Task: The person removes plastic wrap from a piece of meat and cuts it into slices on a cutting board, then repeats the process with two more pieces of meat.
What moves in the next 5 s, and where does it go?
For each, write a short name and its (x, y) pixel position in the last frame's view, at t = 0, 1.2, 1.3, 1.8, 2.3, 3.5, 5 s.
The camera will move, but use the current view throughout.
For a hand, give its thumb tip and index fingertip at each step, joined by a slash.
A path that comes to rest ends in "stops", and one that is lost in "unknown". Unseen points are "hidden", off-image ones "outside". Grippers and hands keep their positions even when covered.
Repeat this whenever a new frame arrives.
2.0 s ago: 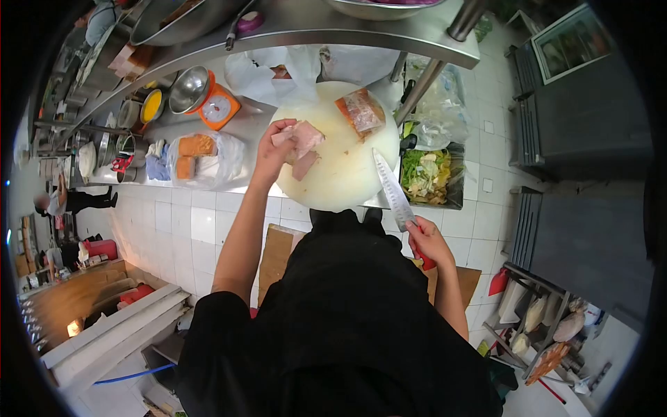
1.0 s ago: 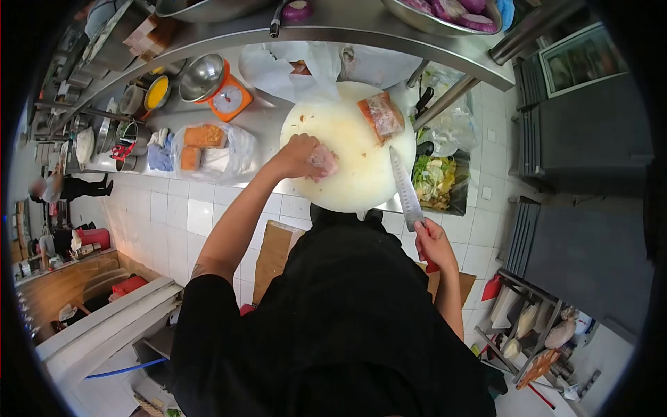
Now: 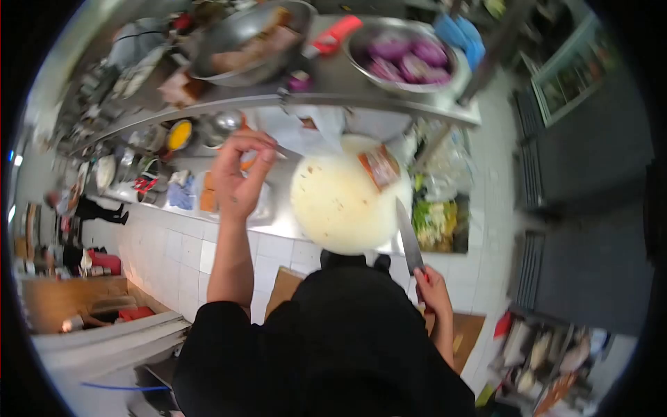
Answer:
red-handled kitchen knife: (413, 253) (435, 249) (433, 251) (442, 260) (461, 271) (355, 211) (336, 215)
block of pork belly: (379, 167) (363, 182) (360, 182) (355, 178) (355, 178) (317, 203) (314, 193)
clear plastic wrap: (381, 165) (362, 172) (363, 168) (353, 129) (464, 161) hidden hidden
left hand: (273, 154)/(266, 148) (361, 178)/(366, 166) (362, 171)/(366, 160) (331, 105)/(338, 100) (464, 144)/(458, 139) (325, 205)/(307, 186) (321, 216)/(322, 208)
right hand: (415, 271)/(416, 281) (434, 270)/(432, 281) (432, 271)/(431, 282) (439, 280)/(435, 289) (455, 291)/(451, 300) (367, 235)/(373, 233) (353, 243)/(355, 241)

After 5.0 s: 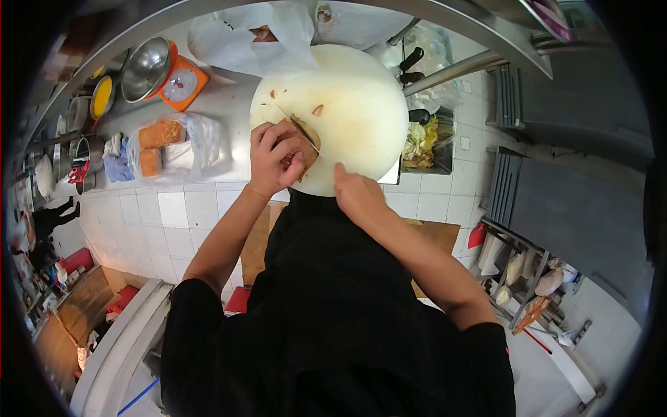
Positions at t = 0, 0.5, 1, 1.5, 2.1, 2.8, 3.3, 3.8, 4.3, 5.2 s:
red-handled kitchen knife: (316, 149) (402, 152) (407, 159) (406, 158) (381, 157) (362, 149) (308, 117) (324, 144) (333, 151) (386, 148)
block of pork belly: (300, 144) (312, 191) (312, 191) (312, 191) (312, 191) (290, 117) (297, 134) (298, 134) (289, 132) (275, 240)
pale fatty meat trimming: (311, 136) (321, 126) (334, 131) (350, 127) hidden hidden hidden hidden hidden hidden
left hand: (298, 156)/(299, 146) (317, 130)/(319, 101) (332, 140)/(335, 130) (356, 144)/(357, 131) (158, 104)/(184, 47) (290, 139)/(281, 102) (306, 145)/(291, 116) (304, 148)/(289, 119) (296, 138)/(277, 111) unknown
right hand: (342, 183)/(344, 179) (403, 177)/(401, 184) (407, 184)/(404, 190) (406, 183)/(404, 188) (389, 186)/(397, 189) (373, 182)/(381, 180) (327, 151)/(336, 150) (344, 180)/(350, 171) (355, 181)/(360, 177) (393, 189)/(398, 191)

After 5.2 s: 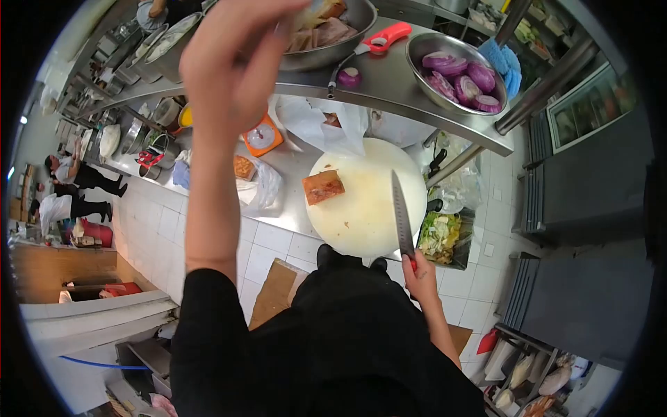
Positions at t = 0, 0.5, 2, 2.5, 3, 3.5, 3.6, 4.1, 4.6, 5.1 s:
red-handled kitchen knife: (403, 224) (396, 230) (359, 206) (347, 192) (358, 224) (355, 219) (355, 222) (411, 224) (409, 230) (386, 223)
block of pork belly: (323, 187) (329, 185) (338, 188) (339, 190) (340, 190) (339, 196) (335, 201) (329, 198) stops
thick pork belly slice: hidden hidden hidden hidden hidden (351, 189) (351, 189) (361, 189) (281, 139) (210, 48)
left hand: (274, 26)/(291, 1) (318, 200)/(328, 174) (335, 204)/(337, 193) (336, 206)/(337, 195) (337, 206)/(338, 196) (336, 212)/(334, 200) (337, 210)/(335, 197) (361, 201)/(366, 180) (260, 145)/(276, 116) (199, 49)/(218, 31)
right hand: (404, 257)/(408, 261) (401, 259)/(408, 265) (378, 237)/(380, 238) (362, 218)/(364, 219) (370, 251)/(373, 248) (367, 249)/(369, 245) (365, 245)/(368, 242) (411, 242)/(410, 249) (410, 243)/(409, 251) (387, 242)/(388, 249)

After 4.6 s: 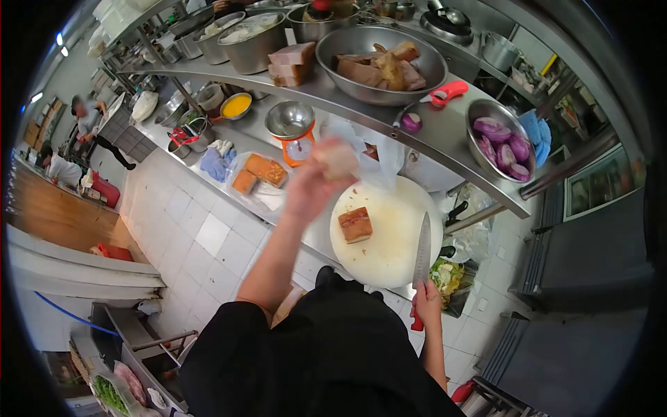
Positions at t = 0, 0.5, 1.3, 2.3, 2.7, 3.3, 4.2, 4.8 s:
red-handled kitchen knife: (421, 269) (402, 259) (398, 262) (402, 255) (403, 279) (407, 277) (428, 267) (424, 269)
thick pork belly slice: (336, 160) (292, 54) (295, 55) (292, 110) (297, 117) (295, 114) (415, 223) (412, 220)
left hand: (319, 161)/(336, 138) (284, 51)/(306, 41) (280, 92)/(300, 58) (297, 117)/(294, 99) (303, 127)/(299, 106) (298, 121)/(294, 103) (398, 231)/(429, 211) (391, 218)/(415, 195)
right hand: (419, 281)/(416, 288) (399, 276)/(398, 283) (397, 284)/(401, 291) (400, 279)/(402, 288) (397, 300)/(397, 311) (401, 300)/(401, 311) (422, 285)/(423, 294) (417, 287)/(420, 293)

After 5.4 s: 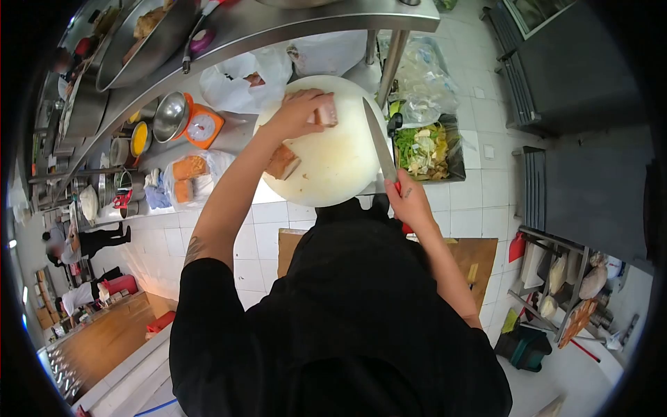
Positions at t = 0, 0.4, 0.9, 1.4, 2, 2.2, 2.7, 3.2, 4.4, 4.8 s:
red-handled kitchen knife: (385, 154) (384, 149) (382, 144) (386, 149) (384, 154) (371, 163) (365, 174) (359, 164) (376, 143) (366, 128)
thick pork belly slice: (327, 112) (359, 140) (352, 133) (357, 123) (353, 116) (353, 116) (353, 116) (353, 116) (346, 123) (347, 121)
thick pork belly slice: (313, 111) (309, 112) (309, 112) (309, 112) (339, 147) (336, 152) (338, 148) (336, 149) (329, 163) (329, 163)
left hand: (320, 129)/(334, 94) (357, 162)/(348, 118) (356, 149)/(349, 125) (359, 137)/(352, 106) (335, 162)/(341, 142) (336, 170)/(336, 156) (335, 166)/(337, 157) (333, 167)/(338, 158) (346, 134)/(355, 124) (349, 132)/(351, 114)
right hand: (387, 181)/(396, 186) (390, 176)/(399, 178) (395, 174)/(402, 172) (394, 177)/(401, 176) (396, 184)/(403, 185) (387, 190)/(393, 188) (386, 203)/(389, 200) (376, 189)/(377, 187) (393, 175)/(397, 171) (383, 156)/(385, 153)

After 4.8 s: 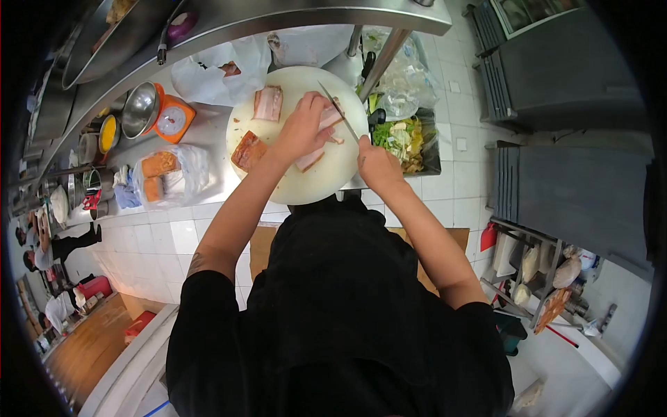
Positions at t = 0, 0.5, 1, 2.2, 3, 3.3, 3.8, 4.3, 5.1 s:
thick pork belly slice: (329, 116) (309, 155) (305, 153) (305, 153) (305, 153) (305, 153) hidden hidden hidden
thick pork belly slice: (268, 103) (268, 103) (266, 98) (321, 114) (321, 112) (317, 107) (303, 151) stops
thick pork belly slice: hidden hidden hidden (268, 98) (268, 98) (268, 98) (268, 98) (289, 98) (313, 108)
left hand: (330, 128)/(334, 109) (310, 165)/(306, 141) (283, 111)/(270, 87) (322, 126)/(318, 109) (323, 123)/(326, 116) (317, 117)/(314, 100) (294, 122)/(278, 107) (284, 104)/(298, 91) (308, 120)/(317, 106)

